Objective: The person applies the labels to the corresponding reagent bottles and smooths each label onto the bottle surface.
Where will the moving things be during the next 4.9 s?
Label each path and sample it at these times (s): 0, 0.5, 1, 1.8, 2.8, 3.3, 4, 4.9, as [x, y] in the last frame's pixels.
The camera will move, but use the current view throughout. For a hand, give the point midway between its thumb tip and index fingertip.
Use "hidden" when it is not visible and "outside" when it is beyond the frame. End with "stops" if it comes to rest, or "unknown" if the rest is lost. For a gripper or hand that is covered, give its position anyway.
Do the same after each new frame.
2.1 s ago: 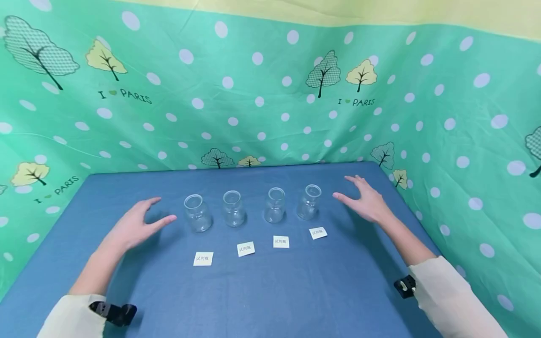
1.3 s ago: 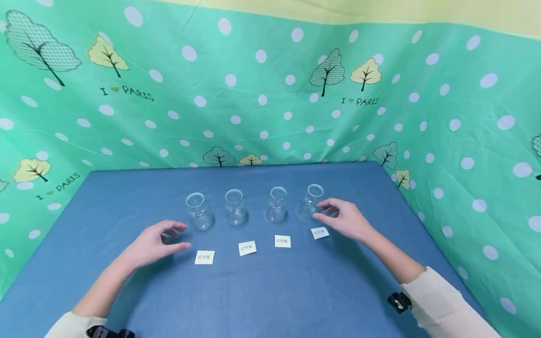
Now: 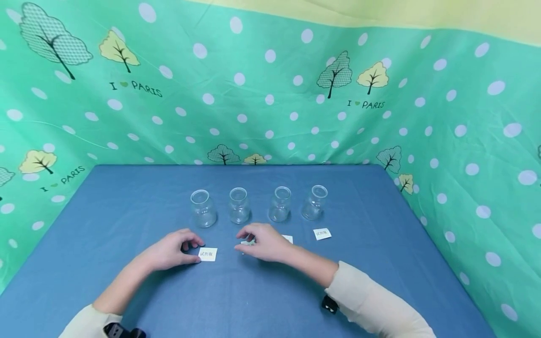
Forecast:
white printed label: [207, 253] [208, 253] [207, 254] [210, 249] [217, 240] [219, 235] [221, 243] [224, 240]
left hand: [197, 255] [196, 256] [196, 256] [198, 252] [202, 249] [206, 245] [214, 247] [218, 245]
right hand: [232, 246] [209, 255] [207, 258] [210, 252] [217, 243] [218, 240] [216, 247] [221, 244]

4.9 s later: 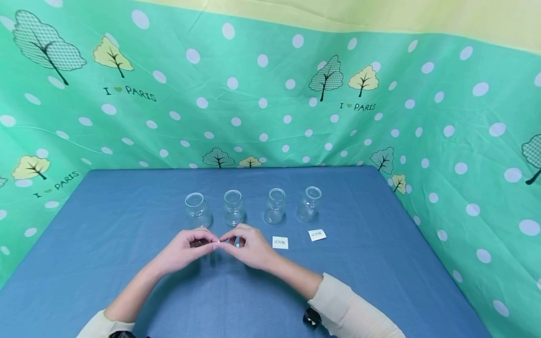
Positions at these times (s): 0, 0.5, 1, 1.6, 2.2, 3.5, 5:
white printed label: [219, 242] [224, 238] [227, 233] [235, 228] [241, 230] [243, 230] [237, 233]
pale label backing paper: hidden [220, 240] [220, 239] [219, 239] [213, 246] [201, 256] [203, 259]
left hand: [212, 247] [212, 246] [209, 249] [206, 249] [203, 256] [187, 262] [203, 246]
right hand: [215, 246] [222, 241] [228, 235] [239, 227] [243, 228] [246, 229] [239, 232]

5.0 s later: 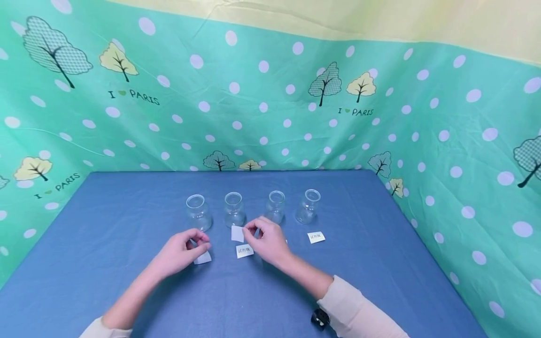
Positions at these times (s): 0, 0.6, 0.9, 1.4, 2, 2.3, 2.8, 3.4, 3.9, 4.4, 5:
white printed label: [238, 234] [236, 236] [234, 237] [231, 238] [233, 235] [231, 234] [223, 235] [211, 234] [203, 231] [200, 228] [198, 226]
left hand: [204, 247] [221, 243] [223, 242] [224, 238] [221, 237] [217, 236] [211, 236] [198, 238] [190, 234] [187, 231] [185, 228]
right hand: [240, 233] [239, 235] [235, 239] [230, 245] [229, 247] [235, 239] [228, 237] [215, 237] [208, 233] [204, 229] [202, 228]

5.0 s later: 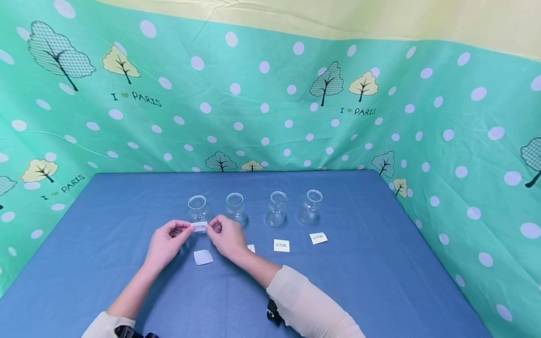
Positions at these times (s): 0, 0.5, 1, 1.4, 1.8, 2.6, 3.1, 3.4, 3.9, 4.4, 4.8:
left hand: [187, 229] [187, 228] [187, 228] [185, 225] [184, 218] [186, 219] [186, 221] [185, 221] [183, 224] [201, 233] [219, 244]
right hand: [204, 228] [204, 227] [203, 225] [205, 223] [203, 218] [203, 214] [203, 218] [205, 219] [208, 232] [219, 240] [232, 243]

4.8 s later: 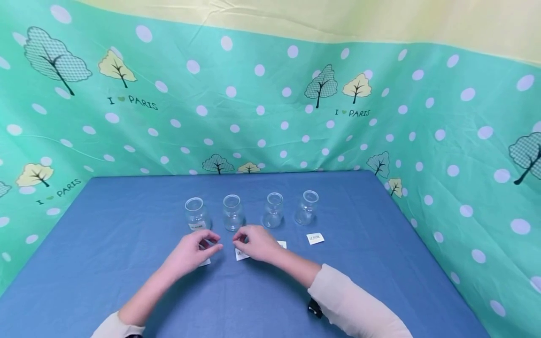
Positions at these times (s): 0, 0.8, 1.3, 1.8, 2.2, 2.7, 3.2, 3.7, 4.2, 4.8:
white printed label: [241, 254] [242, 253] [242, 254] [241, 253] [242, 252] [246, 244] [246, 241] stops
left hand: [216, 245] [233, 255] [234, 257] [234, 256] [234, 255] [234, 252] stops
right hand: [229, 244] [243, 255] [244, 255] [243, 255] [243, 255] [247, 248] stops

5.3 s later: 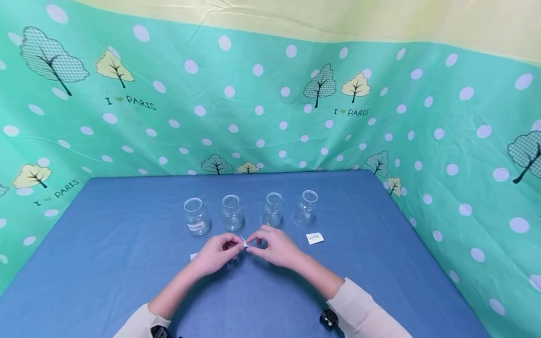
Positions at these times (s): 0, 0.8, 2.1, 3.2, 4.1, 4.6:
white printed label: [245, 242] [248, 244] [262, 226] [261, 229] [259, 230] [255, 233]
left hand: [240, 249] [243, 250] [238, 251] [232, 259] [234, 242] [244, 238]
right hand: [243, 249] [245, 246] [267, 227] [266, 230] [264, 232] [259, 233]

